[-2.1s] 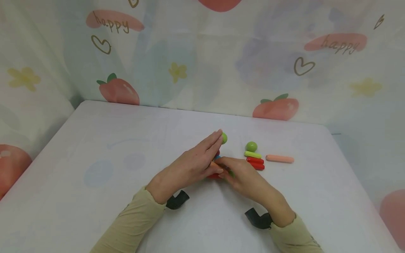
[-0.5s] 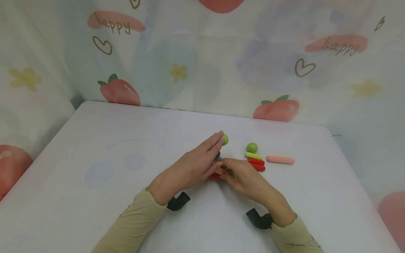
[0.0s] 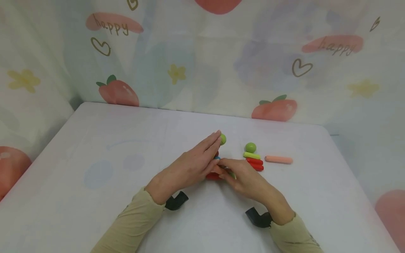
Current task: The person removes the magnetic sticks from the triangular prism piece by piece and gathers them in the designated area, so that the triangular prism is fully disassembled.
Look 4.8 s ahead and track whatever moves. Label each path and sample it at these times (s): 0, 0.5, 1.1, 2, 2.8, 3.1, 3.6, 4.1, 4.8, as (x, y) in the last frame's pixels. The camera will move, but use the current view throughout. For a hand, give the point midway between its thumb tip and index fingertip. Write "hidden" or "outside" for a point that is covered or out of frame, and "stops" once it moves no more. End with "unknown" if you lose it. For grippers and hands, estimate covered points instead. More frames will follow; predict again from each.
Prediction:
magnetic stick and ball structure: (215, 160) (217, 161) (216, 160) hidden (216, 160) (215, 159) (211, 158) (207, 168) (216, 162)
long peach magnetic stick: (216, 169) (228, 160) (258, 148) (277, 159) (279, 162) (284, 165) stops
dark blue magnetic ball: hidden hidden hidden hidden hidden (207, 163) (204, 163) (204, 177) (234, 156)
short red magnetic stick: hidden hidden hidden hidden hidden hidden (201, 172) (200, 185) (230, 166)
short red magnetic stick: hidden hidden hidden hidden hidden (214, 151) (214, 148) (209, 158) (218, 153)
green magnetic ball: (231, 175) (231, 175) (231, 175) (231, 175) (231, 175) (231, 175) (228, 178) (225, 186) (215, 147)
short red magnetic stick: (213, 176) (213, 176) (213, 176) (213, 176) (213, 176) (213, 176) (212, 175) (218, 184) (221, 161)
short light blue magnetic stick: (218, 160) (218, 160) (218, 160) (218, 160) (218, 160) (218, 160) hidden hidden (207, 161)
right hand: (223, 172) (231, 165) (260, 149) (281, 161) (275, 158) (255, 160) (216, 167) (209, 181) (236, 160)

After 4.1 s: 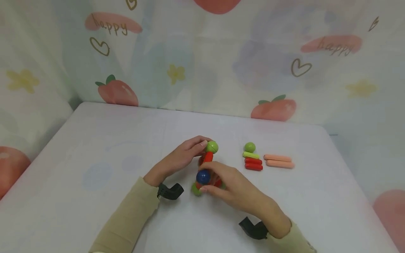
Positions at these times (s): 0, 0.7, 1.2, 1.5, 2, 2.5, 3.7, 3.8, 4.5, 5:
magnetic stick and ball structure: (206, 167) (215, 162) (215, 163) (217, 165) stops
dark blue magnetic ball: (203, 177) (233, 156) (233, 156) (233, 158) (232, 158) (232, 156) (236, 154) (243, 151) (264, 141) (265, 142)
short red magnetic stick: (199, 185) (228, 166) stops
short red magnetic stick: (208, 158) (217, 153) stops
green magnetic ball: (223, 186) (214, 147) hidden hidden hidden hidden hidden hidden hidden hidden
short red magnetic stick: (216, 184) (220, 160) hidden hidden hidden (220, 161) stops
left hand: (218, 144) (214, 154) (219, 158) stops
right hand: (207, 181) (235, 160) (235, 160) (233, 161) (233, 159) (233, 156) (237, 155) (242, 152) (267, 140) (268, 142)

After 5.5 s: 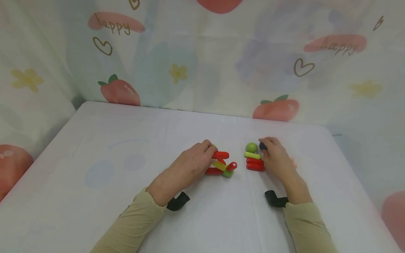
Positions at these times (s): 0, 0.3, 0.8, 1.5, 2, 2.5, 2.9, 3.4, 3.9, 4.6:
short red magnetic stick: (232, 167) (231, 166) (231, 167) (231, 167) (231, 166) (232, 163) (233, 162) (234, 159) (248, 155) (258, 152)
right hand: (268, 146) (267, 147) (264, 143) (241, 166) (235, 170) (236, 167) (237, 167) (238, 162) (250, 157) (261, 153)

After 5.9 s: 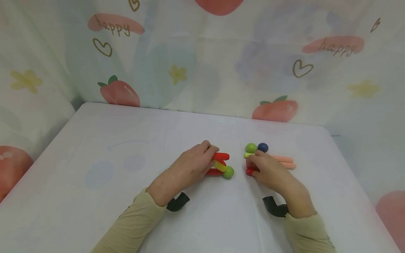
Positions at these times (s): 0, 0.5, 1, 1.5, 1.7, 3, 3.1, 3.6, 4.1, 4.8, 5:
magnetic stick and ball structure: (219, 167) (218, 165) (217, 166) (217, 167) (218, 166) (217, 165) (217, 165) (218, 165) (218, 165) (219, 171) (221, 178)
short red magnetic stick: (221, 157) (219, 156) (218, 156) (218, 158) (219, 158) (237, 156) (243, 156) (257, 163) (254, 171) (250, 176) hidden
green magnetic ball: hidden (213, 150) (213, 149) (213, 149) (214, 150) (214, 149) (215, 149) (215, 150) (215, 149) (220, 154) (225, 160)
short red magnetic stick: (223, 163) (222, 163) hidden hidden hidden (221, 160) (222, 160) (222, 160) (222, 160) (226, 166) (230, 172)
left hand: (224, 159) (223, 154) (221, 154) (221, 154) (221, 154) (221, 160) (221, 161) (221, 161) (221, 164) (223, 173) (226, 177)
right hand: (256, 171) (251, 161) (225, 160) (224, 161) (224, 161) (242, 159) (247, 158) (258, 165) (256, 173) (253, 173) (242, 167)

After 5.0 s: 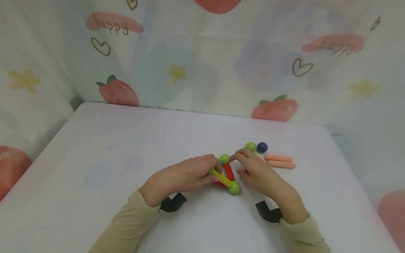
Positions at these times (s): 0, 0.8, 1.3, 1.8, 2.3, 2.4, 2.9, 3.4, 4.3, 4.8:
magnetic stick and ball structure: (221, 178) (209, 177) (203, 172) stops
green magnetic ball: (225, 160) (234, 172) (233, 172) (233, 172) (233, 173) (233, 173) (264, 146) (276, 141) (271, 146) (273, 149)
short red magnetic stick: (229, 172) (227, 182) (222, 180) stops
short light blue magnetic stick: (221, 164) (218, 173) (220, 166) stops
left hand: (225, 177) (207, 167) (198, 159) (226, 174) stops
right hand: (241, 167) (236, 177) (236, 176) (235, 177) (235, 175) (236, 174) (266, 148) (278, 143) (277, 148) (272, 142)

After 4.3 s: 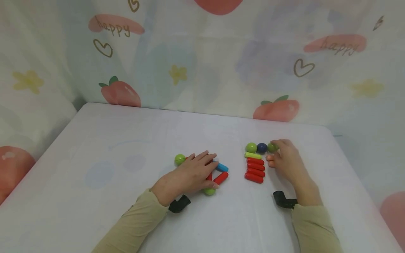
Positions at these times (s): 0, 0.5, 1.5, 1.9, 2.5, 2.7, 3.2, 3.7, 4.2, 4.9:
short red magnetic stick: (221, 179) (221, 179) (220, 181) (222, 184) (225, 186) (228, 184) (247, 172) (251, 175) (251, 181) (250, 182)
right hand: (278, 149) (273, 143) (224, 184) (223, 188) (224, 189) (229, 187) (248, 176) (253, 177) stops

